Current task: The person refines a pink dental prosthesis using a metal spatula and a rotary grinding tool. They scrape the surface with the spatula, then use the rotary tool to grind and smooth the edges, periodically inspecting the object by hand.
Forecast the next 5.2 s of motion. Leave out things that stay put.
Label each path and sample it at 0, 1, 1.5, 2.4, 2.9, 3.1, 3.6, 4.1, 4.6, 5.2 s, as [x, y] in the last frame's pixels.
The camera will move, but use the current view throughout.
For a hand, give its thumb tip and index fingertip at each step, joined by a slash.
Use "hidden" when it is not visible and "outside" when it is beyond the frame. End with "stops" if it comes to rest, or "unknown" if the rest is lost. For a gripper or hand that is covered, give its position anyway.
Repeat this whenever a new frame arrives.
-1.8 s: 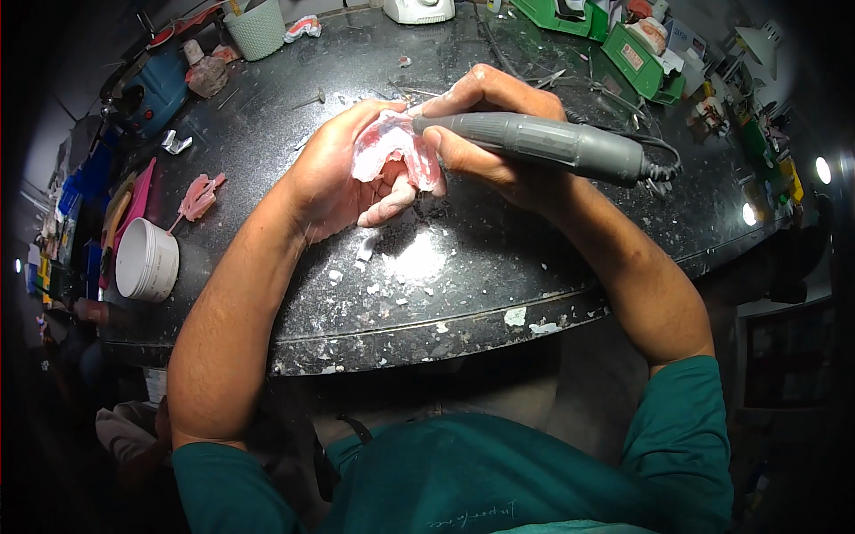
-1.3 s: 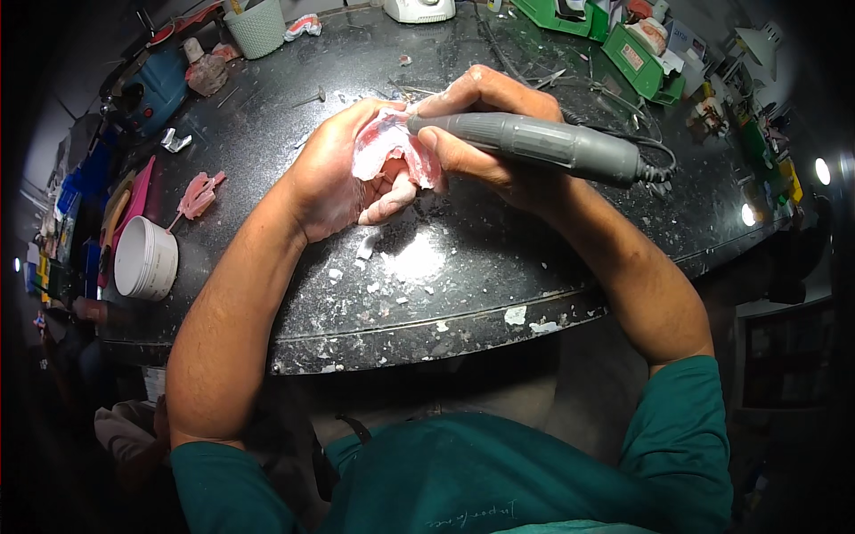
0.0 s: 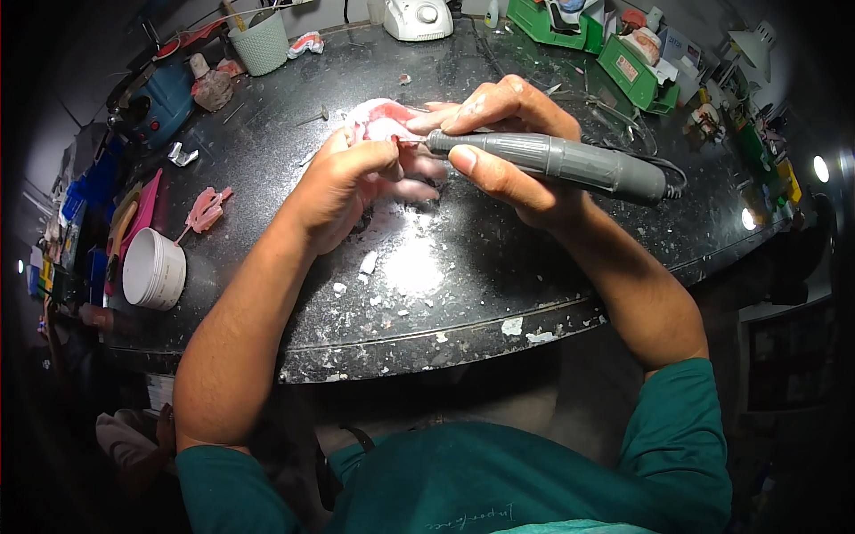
pink dental prosthesis: [382, 124] [387, 155] [386, 156] [393, 154] [394, 154] [393, 154] [393, 154] [389, 155] [383, 156] [382, 157]
gray rotary grinding tool: [554, 159] [521, 163] [522, 156] [528, 160] [532, 157] [531, 157] [533, 160] [523, 159] [517, 179] [517, 177]
left hand: [402, 144]/[426, 136] [377, 112]/[434, 174] [382, 114]/[434, 176] [387, 116]/[438, 170] [387, 117]/[439, 170] [386, 118]/[437, 169] [386, 116]/[440, 161] [383, 115]/[439, 167] [377, 107]/[443, 136] [375, 111]/[442, 124]
right hand: [462, 154]/[455, 129] [418, 161]/[422, 130] [424, 156]/[424, 130] [423, 154]/[432, 127] [427, 149]/[434, 128] [423, 153]/[434, 130] [431, 147]/[433, 127] [421, 157]/[430, 130] [414, 172]/[421, 134] [413, 173]/[423, 134]

